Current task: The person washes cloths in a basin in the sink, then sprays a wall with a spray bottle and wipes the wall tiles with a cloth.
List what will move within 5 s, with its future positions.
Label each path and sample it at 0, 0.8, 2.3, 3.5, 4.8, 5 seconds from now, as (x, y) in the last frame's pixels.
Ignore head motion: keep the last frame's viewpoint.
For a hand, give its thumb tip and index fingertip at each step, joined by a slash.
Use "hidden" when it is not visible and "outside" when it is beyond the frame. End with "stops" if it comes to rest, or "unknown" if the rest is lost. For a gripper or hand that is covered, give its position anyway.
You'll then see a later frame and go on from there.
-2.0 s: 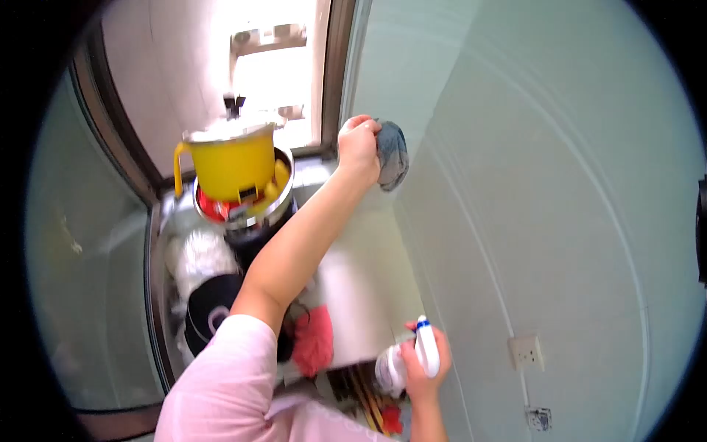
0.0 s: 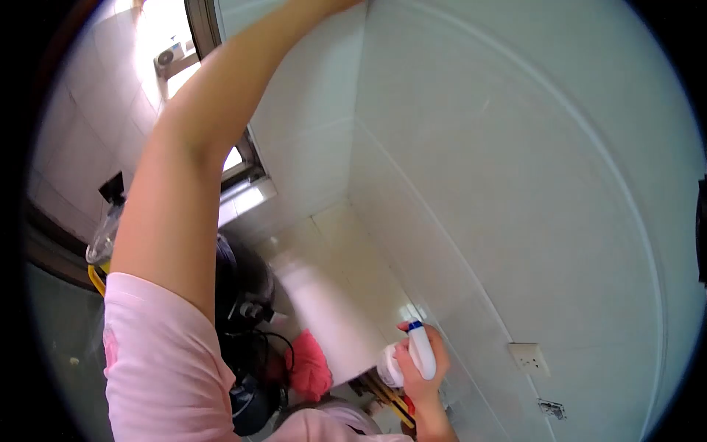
blue and grey checked cloth: hidden (295, 105) (345, 215) (472, 155) hidden hidden
white spray bottle with blue trigger: (407, 358) (408, 331) (407, 314) (413, 356) hidden hidden
left hand: outside (349, 94)/(350, 65) (359, 221)/(360, 214) (513, 165)/(489, 121) unknown
right hand: (401, 347)/(409, 329) (389, 326)/(393, 302) (397, 306)/(408, 288) (398, 324)/(445, 276) unknown

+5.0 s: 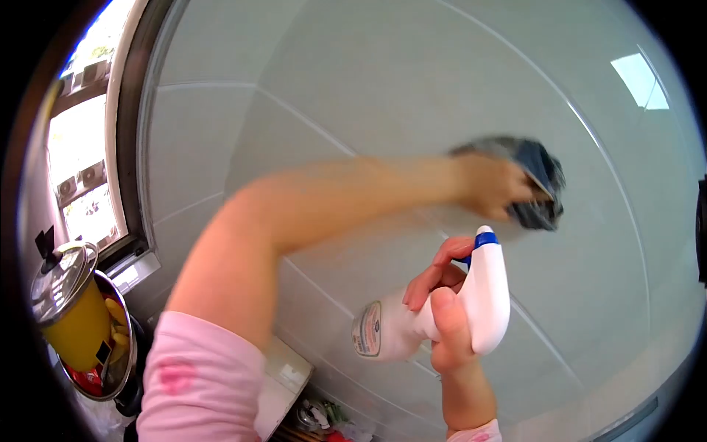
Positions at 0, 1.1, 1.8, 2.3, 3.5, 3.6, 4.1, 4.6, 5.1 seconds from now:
blue and grey checked cloth: (519, 180) (285, 73) (371, 195) (477, 297) (353, 389) (375, 401) (428, 423) outside outside
white spray bottle with blue trigger: (433, 312) (443, 368) (433, 415) (424, 432) (401, 438) outside (482, 435) outside outside
left hand: (507, 213)/(539, 191) (332, 57)/(331, 46) (373, 207)/(388, 180) (462, 332)/(499, 312) (339, 357)/(362, 360) (358, 369)/(378, 371) (375, 431)/(359, 420) (439, 438)/(438, 434) (406, 431)/(401, 424)
right hand: (430, 296)/(454, 252) (439, 359)/(451, 329) (428, 410)/(431, 385) (424, 423)/(434, 393) (408, 423)/(392, 390) (419, 430)/(401, 409) (489, 426)/(475, 408) (522, 438)/(506, 433) (510, 440)/(494, 428)

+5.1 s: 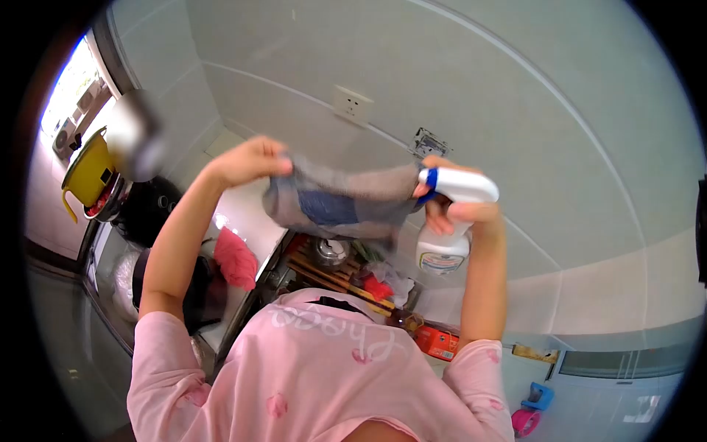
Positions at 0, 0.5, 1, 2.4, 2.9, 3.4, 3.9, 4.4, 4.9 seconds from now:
blue and grey checked cloth: (340, 202) (274, 166) (274, 158) (262, 119) (363, 4) outside outside (214, 7) (193, 40)
white spray bottle with blue trigger: (450, 223) (386, 194) (346, 237) (283, 205) (296, 120) (273, 87) (195, 41) (186, 65) (203, 99)
left hand: (290, 169)/(299, 168) (213, 97)/(284, 100) (220, 125)/(264, 110) (265, 113)/(267, 107) (391, 32)/outside outside outside (222, 6)/outside (197, 40)/(187, 33)
right hand: (457, 213)/(425, 178) (391, 156)/(369, 145) (384, 198)/(344, 180) (277, 174)/(281, 144) (297, 103)/(318, 66) (281, 76)/(295, 46) (197, 32)/(209, 10) (184, 74)/(194, 40) (202, 99)/(212, 78)

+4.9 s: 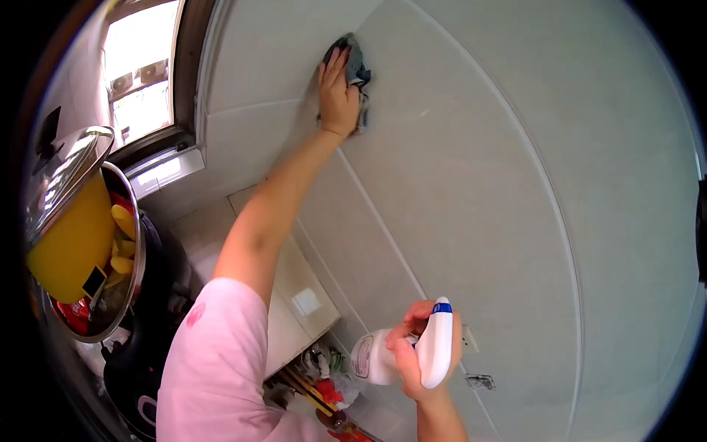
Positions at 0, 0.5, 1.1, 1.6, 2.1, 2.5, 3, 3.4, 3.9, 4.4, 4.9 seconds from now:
blue and grey checked cloth: (348, 77) (365, 164) (315, 160) (337, 145) (378, 271) (339, 247) (296, 193) (328, 232) (348, 296) (303, 230) (363, 288)
white spray bottle with blue trigger: (402, 350) (378, 351) (374, 325) (387, 354) (354, 354) (355, 368) (360, 362) (353, 357) (365, 369) (386, 378) (381, 381)
left hand: (352, 85)/(350, 55) (365, 183)/(382, 159) (318, 161)/(305, 137) (348, 164)/(351, 137) (382, 285)/(393, 275) (352, 257)/(335, 234) (300, 183)/(299, 184) (328, 225)/(318, 218) (354, 295)/(346, 290) (311, 224)/(308, 222) (378, 303)/(381, 285)
right hand: (395, 340)/(423, 311) (373, 347)/(387, 319) (370, 311)/(386, 289) (394, 343)/(406, 327) (349, 352)/(361, 331) (355, 361)/(363, 345) (357, 360)/(366, 344) (352, 355)/(362, 339) (367, 363)/(376, 352) (383, 376)/(390, 363) (380, 380)/(387, 364)

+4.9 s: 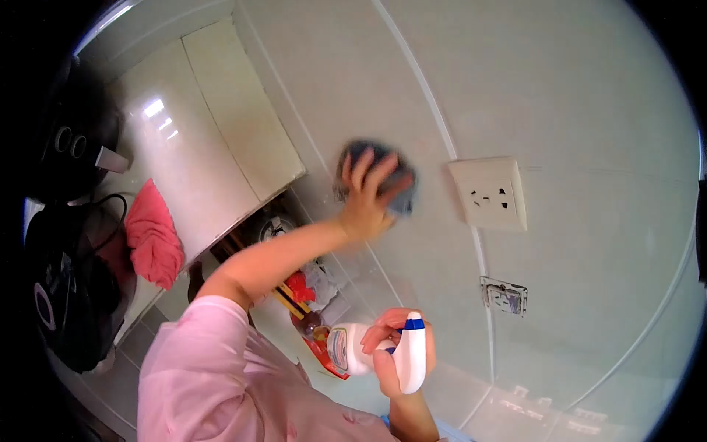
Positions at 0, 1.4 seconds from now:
blue and grey checked cloth: (378, 178) (379, 108)
left hand: (395, 207)/(408, 180) (403, 125)/(396, 88)
right hand: (375, 346)/(394, 319) (378, 338)/(404, 307)

